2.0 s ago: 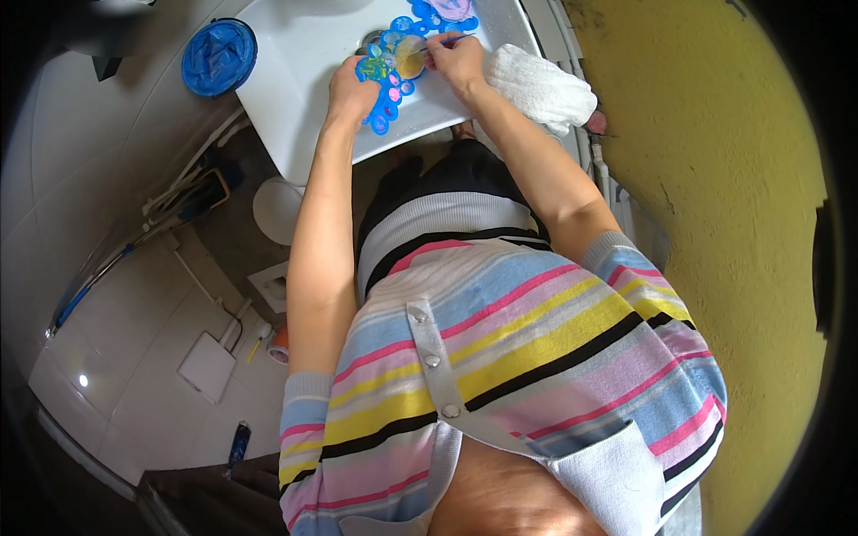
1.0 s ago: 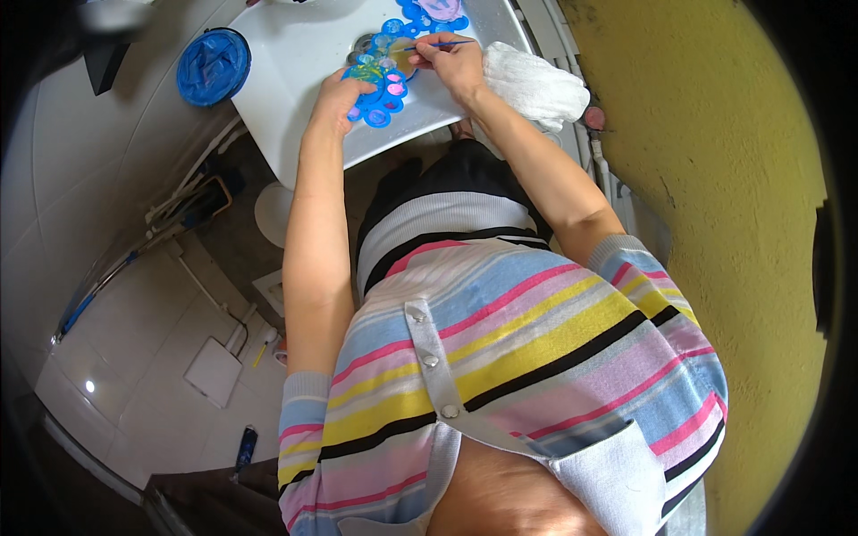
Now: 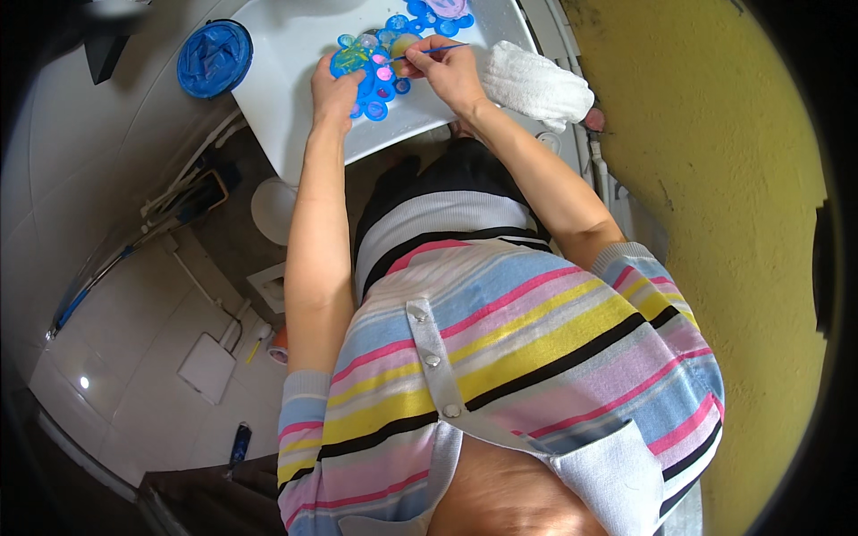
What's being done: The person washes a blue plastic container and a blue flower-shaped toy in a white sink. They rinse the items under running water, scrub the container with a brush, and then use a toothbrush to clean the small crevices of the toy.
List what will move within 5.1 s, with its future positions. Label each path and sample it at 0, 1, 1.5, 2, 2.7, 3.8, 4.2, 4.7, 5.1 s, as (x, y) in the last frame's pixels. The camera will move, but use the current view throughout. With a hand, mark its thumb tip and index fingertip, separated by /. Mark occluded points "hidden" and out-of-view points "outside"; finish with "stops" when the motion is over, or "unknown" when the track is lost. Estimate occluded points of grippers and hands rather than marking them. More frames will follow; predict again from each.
blue flower-shaped palette with green and pink paint: (362, 72) (364, 75) (363, 73) (359, 74) (351, 69) (319, 79) (321, 77) (331, 69) (337, 70)
thin blue paintbrush: (425, 52) (424, 48) (429, 43) (425, 40) (422, 19) (359, 61) (360, 58) (432, 44) (433, 44)
left hand: (363, 71)/(348, 55) (363, 75)/(350, 53) (365, 75)/(351, 52) (362, 75)/(347, 51) (355, 68)/(337, 46) (321, 79)/(298, 64) (321, 79)/(299, 60) (333, 68)/(311, 50) (339, 68)/(318, 48)
right hand: (408, 51)/(405, 54) (406, 50)/(403, 54) (405, 47)/(402, 51) (404, 48)/(401, 51) (410, 25)/(412, 26) (382, 73)/(380, 68) (378, 61)/(355, 49) (365, 57)/(356, 42) (363, 63)/(363, 45)

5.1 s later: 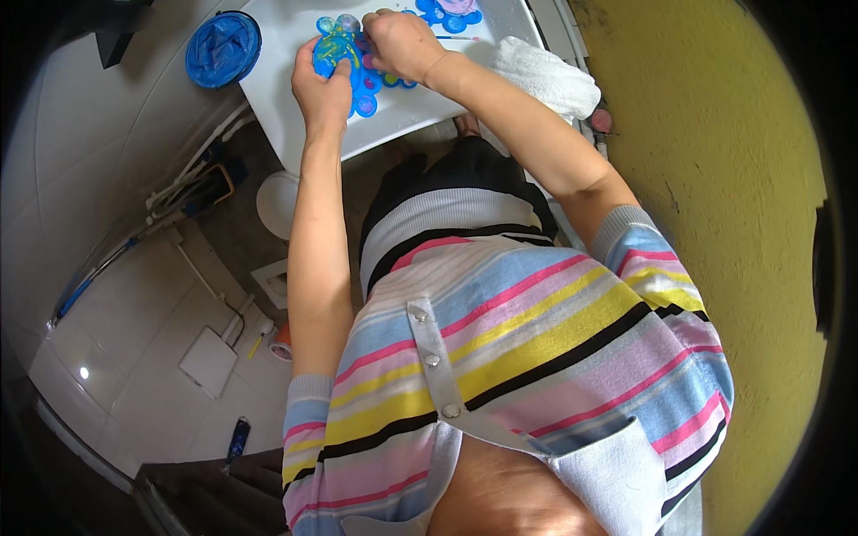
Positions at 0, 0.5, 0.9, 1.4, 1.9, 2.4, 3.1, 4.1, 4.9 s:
thin blue paintbrush: (441, 38) (439, 42) (439, 42) (443, 44) (445, 51) (446, 62) (444, 36) stops
right hand: (371, 55)/(371, 37) (372, 63)/(373, 46) (371, 61)/(372, 48) (376, 63)/(374, 51) (375, 62)/(377, 52) (374, 56)/(377, 48) (386, 56)/(380, 52) (382, 55)/(378, 44) (377, 57)/(375, 44)

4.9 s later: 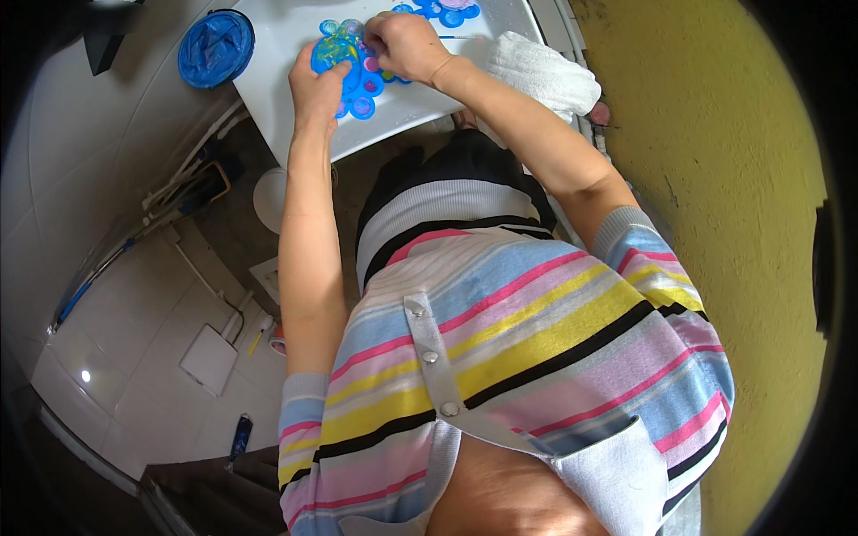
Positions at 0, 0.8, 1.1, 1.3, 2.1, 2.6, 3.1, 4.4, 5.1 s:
thin blue paintbrush: (442, 36) (442, 33) (444, 45) (442, 49) (456, 49) (457, 47) (456, 60) (462, 44) (459, 43)
left hand: (351, 61)/(332, 41) (347, 61)/(330, 40) (348, 60)/(331, 42) (348, 59)/(330, 40) (351, 55)/(338, 33) (357, 52)/(341, 28) (352, 55)/(338, 32) (354, 61)/(340, 43) (362, 66)/(350, 48)
right hand: (373, 54)/(371, 41) (375, 49)/(370, 42) (374, 50)/(373, 40) (372, 53)/(375, 44) (380, 46)/(381, 37) (378, 54)/(381, 40) (379, 55)/(379, 46) (399, 49)/(395, 44) (394, 49)/(390, 39)

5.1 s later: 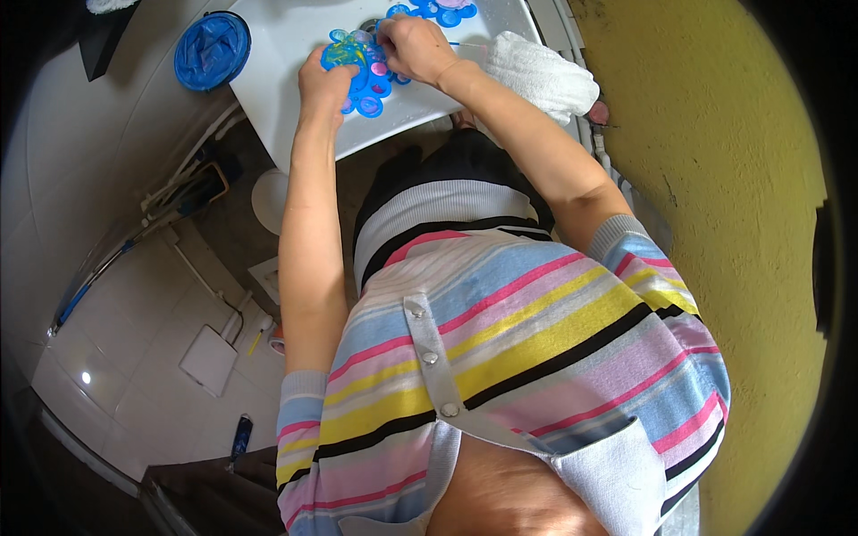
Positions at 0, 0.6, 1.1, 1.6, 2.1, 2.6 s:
left hand: (358, 66)/(346, 49) (363, 75)/(363, 64) (358, 61)/(338, 51) (357, 63)/(337, 54) (357, 63)/(338, 54) (358, 60)/(345, 53)
right hand: (389, 49)/(385, 40) (395, 51)/(389, 45) (393, 59)/(389, 53) (381, 65)/(379, 57) stops

